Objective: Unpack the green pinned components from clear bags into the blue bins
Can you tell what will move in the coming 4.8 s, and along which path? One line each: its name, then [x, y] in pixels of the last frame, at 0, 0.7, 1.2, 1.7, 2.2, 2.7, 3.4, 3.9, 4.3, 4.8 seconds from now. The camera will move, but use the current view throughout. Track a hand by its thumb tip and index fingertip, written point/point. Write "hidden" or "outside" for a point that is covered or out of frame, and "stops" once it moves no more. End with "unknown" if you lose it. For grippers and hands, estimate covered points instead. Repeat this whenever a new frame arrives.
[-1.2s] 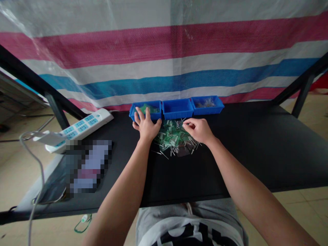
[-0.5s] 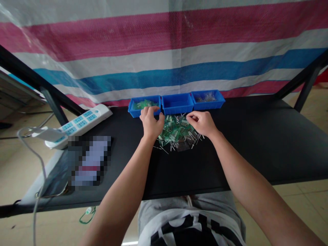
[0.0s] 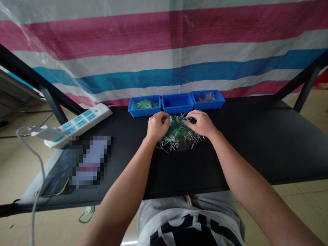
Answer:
small clear green bag: hidden hidden [181, 123] [186, 117] [181, 119] [178, 121] [181, 115] [155, 100] [146, 104] [146, 104]
left hand: [166, 120]/[169, 117] [181, 129]/[182, 126] [177, 126]/[179, 122] [175, 123]/[177, 115] [176, 120]/[176, 119] [172, 121]/[175, 124] [179, 121]/[179, 121] [162, 113]/[156, 100] [159, 116]/[149, 102] [153, 113]/[145, 104]
right hand: [185, 122]/[184, 121] [183, 128]/[182, 124] [185, 125]/[183, 128] [190, 111]/[191, 115] [183, 117]/[183, 113] [185, 122]/[181, 121] [183, 118]/[185, 104] [184, 120]/[183, 109] [184, 120]/[182, 113] [184, 121]/[181, 117]

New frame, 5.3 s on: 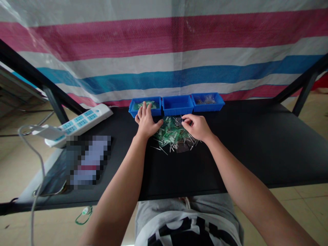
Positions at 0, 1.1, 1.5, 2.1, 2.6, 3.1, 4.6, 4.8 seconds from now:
small clear green bag: hidden [172, 127] [177, 121] [178, 122] [179, 120] [183, 114] [147, 104] [148, 105]
left hand: [162, 121]/[152, 104] [168, 122]/[174, 121] [169, 115]/[171, 116] [175, 122]/[176, 124] [176, 121]/[174, 117] [181, 124]/[180, 122] [162, 118]/[152, 102] [162, 119]/[153, 103]
right hand: [183, 123]/[180, 120] [175, 137]/[173, 139] [184, 119]/[183, 120] [183, 122]/[182, 122] [181, 122]/[183, 121] [182, 117]/[184, 118] [179, 121]/[180, 125] [179, 121]/[180, 127]

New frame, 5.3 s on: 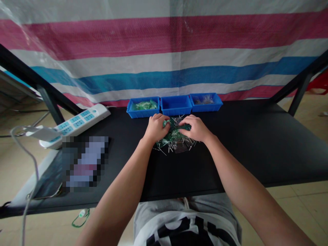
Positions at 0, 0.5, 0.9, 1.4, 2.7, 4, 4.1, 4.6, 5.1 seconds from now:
small clear green bag: hidden [177, 132] [177, 127] [182, 120] [179, 120] [147, 103] stops
left hand: [168, 122]/[170, 120] [171, 125]/[172, 122] [172, 121]/[172, 119] [181, 125]/[176, 111] [177, 122]/[175, 111] [159, 116]/[152, 104] [159, 117]/[153, 105] [158, 119]/[151, 106] [160, 117]/[157, 109]
right hand: [179, 130]/[179, 129] [181, 138]/[181, 133] [182, 127]/[182, 129] [186, 116]/[186, 119] [182, 123]/[182, 120] [182, 121]/[181, 119] [181, 122]/[180, 120] [180, 126]/[178, 124] [179, 129]/[178, 125]

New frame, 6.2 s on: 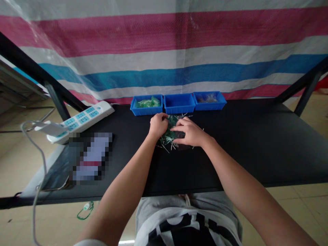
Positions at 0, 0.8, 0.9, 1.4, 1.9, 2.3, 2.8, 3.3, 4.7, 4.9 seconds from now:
small clear green bag: [172, 123] [172, 123] [173, 123] [178, 120] [180, 119] [181, 116] [180, 115] [148, 101] stops
left hand: [164, 119]/[169, 117] [168, 117]/[170, 116] [168, 114]/[170, 115] [180, 122]/[178, 117] [174, 120]/[178, 119] [181, 120]/[177, 108] [176, 116]/[175, 110] [151, 107]/[147, 100] [160, 114]/[152, 102] [161, 116]/[152, 104]
right hand: [173, 142]/[170, 131] [175, 127]/[175, 130] [178, 122]/[179, 126] [185, 114]/[185, 119] [184, 120]/[183, 118] [184, 116]/[188, 123] [186, 114]/[189, 121] [187, 112]/[190, 120] [185, 114]/[187, 122] [184, 115]/[187, 123]

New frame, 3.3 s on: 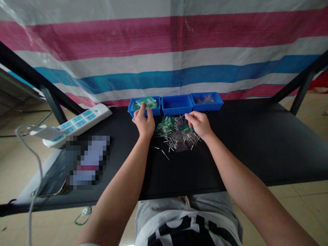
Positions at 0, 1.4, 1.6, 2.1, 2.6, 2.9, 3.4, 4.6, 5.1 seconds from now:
small clear green bag: hidden hidden hidden hidden [169, 122] [171, 122] [171, 122] [167, 124] [179, 122]
left hand: [149, 109]/[145, 102] [158, 115]/[149, 104] [159, 118]/[149, 106] [158, 119]/[149, 104] [171, 122]/[164, 120] [173, 124]/[168, 120] [171, 125]/[166, 120] [158, 112]/[157, 118] [175, 113]/[172, 121]
right hand: [185, 114]/[187, 121] [183, 116]/[185, 123] [182, 117]/[184, 124] [182, 119]/[184, 125] [188, 122]/[183, 121] [184, 124]/[181, 123] [183, 124]/[181, 124] [183, 123]/[181, 124] [178, 122]/[178, 124]

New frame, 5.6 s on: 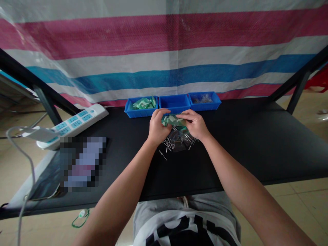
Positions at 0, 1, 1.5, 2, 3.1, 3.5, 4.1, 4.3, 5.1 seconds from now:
small clear green bag: [172, 120] [175, 117] [131, 106] [136, 106] [141, 103] stops
left hand: [167, 125]/[171, 113] [176, 119]/[173, 119] [127, 110]/[121, 106] [132, 108]/[130, 104] [139, 108]/[139, 105] [138, 108]/[138, 105] [148, 110]/[145, 106] [153, 112]/[147, 103] [157, 117]/[152, 113]
right hand: [179, 120]/[174, 117] [176, 122]/[177, 124] [177, 120]/[177, 123] [175, 124]/[176, 128] [174, 126]/[174, 129] [173, 128]/[174, 129] [173, 128]/[174, 129] [174, 127]/[175, 129] [178, 119]/[181, 128]

